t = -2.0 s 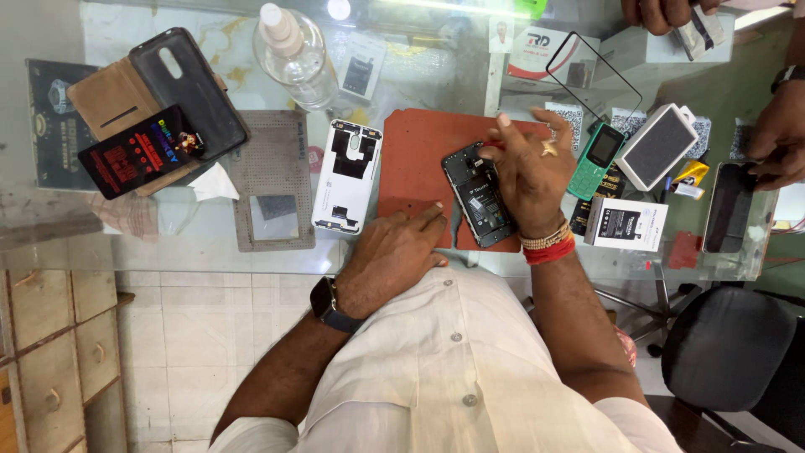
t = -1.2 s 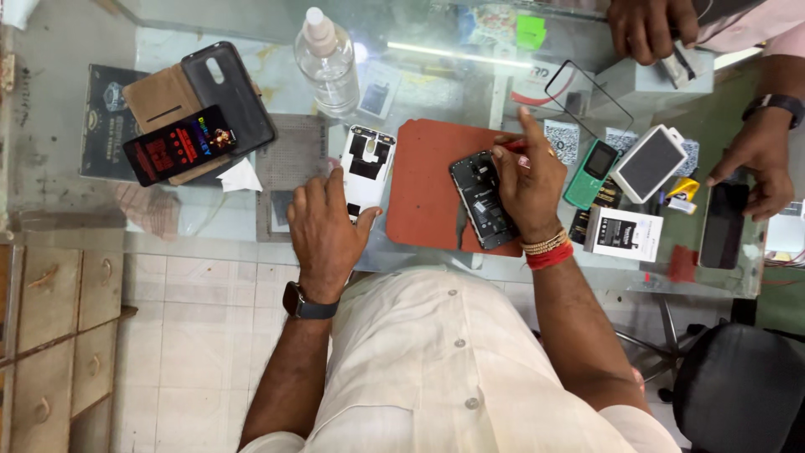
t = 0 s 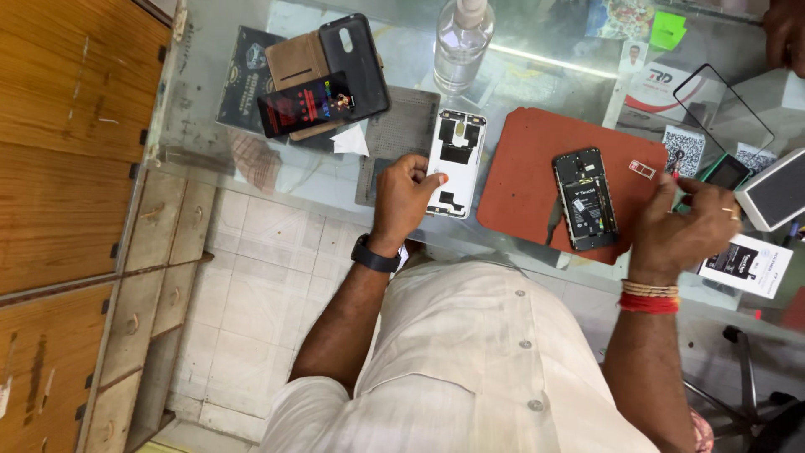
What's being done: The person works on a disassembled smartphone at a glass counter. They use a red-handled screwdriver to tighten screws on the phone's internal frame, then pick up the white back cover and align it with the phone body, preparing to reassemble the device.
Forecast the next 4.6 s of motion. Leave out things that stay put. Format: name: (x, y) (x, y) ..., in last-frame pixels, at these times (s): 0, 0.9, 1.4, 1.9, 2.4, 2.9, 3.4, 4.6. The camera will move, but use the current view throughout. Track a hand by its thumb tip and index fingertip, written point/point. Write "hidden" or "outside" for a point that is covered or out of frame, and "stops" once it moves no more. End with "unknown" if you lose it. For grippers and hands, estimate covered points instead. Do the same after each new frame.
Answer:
red-handled screwdriver: (673, 167) (667, 188) stops
white phone back cover: (455, 164) (509, 189) (506, 186) (505, 197) (502, 193) (511, 196) stops
left hand: (444, 177)/(434, 174) (447, 134)/(515, 139) (464, 127)/(528, 129) (471, 139)/(529, 145) (466, 152)/(507, 141) (488, 165)/(516, 146) (492, 175)/(519, 151) (482, 164)/(517, 150)
right hand: (660, 189)/(671, 190) (537, 201)/(532, 186) (541, 190)/(540, 179) (511, 208)/(500, 204) (532, 189)/(543, 188) (523, 180)/(533, 181) stops

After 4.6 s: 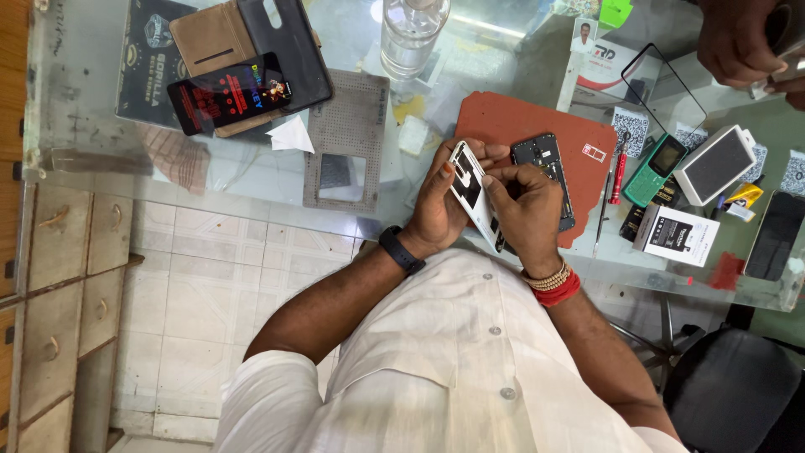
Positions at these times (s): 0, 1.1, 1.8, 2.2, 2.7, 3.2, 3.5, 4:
white phone back cover: (475, 195) (477, 195) (481, 193) (468, 185) (458, 197) stops
left hand: (445, 165)/(479, 145) (457, 167)/(483, 144) (451, 162)/(479, 143) (411, 150)/(458, 133) (426, 190)/(467, 137) (421, 187)/(451, 141) (426, 182)/(457, 143) (429, 175)/(459, 137)
right hand: (486, 179)/(491, 176) (487, 175)/(492, 174) (491, 171)/(495, 166) (519, 193)/(519, 189) (501, 216)/(498, 215) (531, 214)/(577, 187) (523, 217)/(569, 184) (543, 196)/(554, 190)

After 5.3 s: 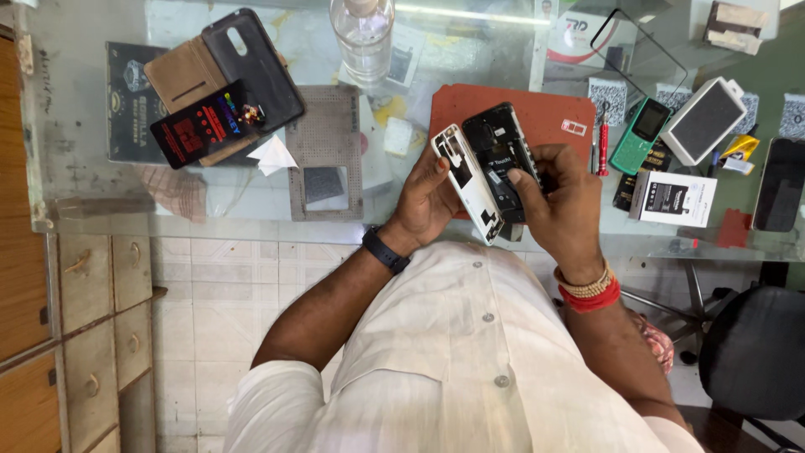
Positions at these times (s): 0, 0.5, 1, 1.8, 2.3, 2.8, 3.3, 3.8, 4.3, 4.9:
white phone back cover: (467, 184) (467, 180) (466, 177) (452, 156) (461, 165) (471, 187) (472, 193) (477, 193) (495, 177) (509, 165)
black disassembled smartphone body: (503, 164) (492, 165) (487, 162) (458, 153) (466, 162) (476, 184) (476, 189) (480, 189) (500, 174) (516, 163)
left hand: (444, 155)/(465, 128) (446, 157)/(461, 126) (446, 157)/(461, 126) (446, 151)/(453, 117) (453, 162)/(455, 120) (442, 166)/(459, 146) (437, 173)/(453, 165) (463, 186)/(467, 164) (467, 162)/(470, 146) (471, 126)/(483, 116)
right hand: (514, 171)/(530, 159) (497, 172)/(518, 160) (493, 172)/(511, 161) (468, 182)/(470, 155) (484, 194)/(478, 163) (505, 221)/(490, 187) (513, 225)/(493, 192) (505, 206)/(488, 181) (515, 209)/(509, 164) (525, 207)/(543, 169)

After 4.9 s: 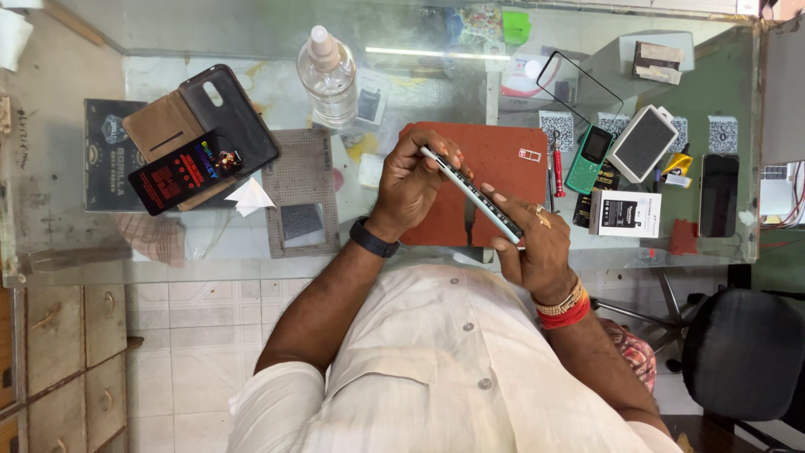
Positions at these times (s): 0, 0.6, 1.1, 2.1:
white phone back cover: (470, 195) (475, 204) (469, 218) (489, 212)
black disassembled smartphone body: (475, 193) (479, 203) (473, 215) (491, 209)
left hand: (433, 162)/(443, 152) (442, 170)/(453, 159) (439, 178)/(449, 177) (477, 200)/(473, 183)
right hand: (488, 232)/(501, 197) (504, 234)/(504, 212) (487, 226)/(487, 208) (511, 227)/(512, 203)

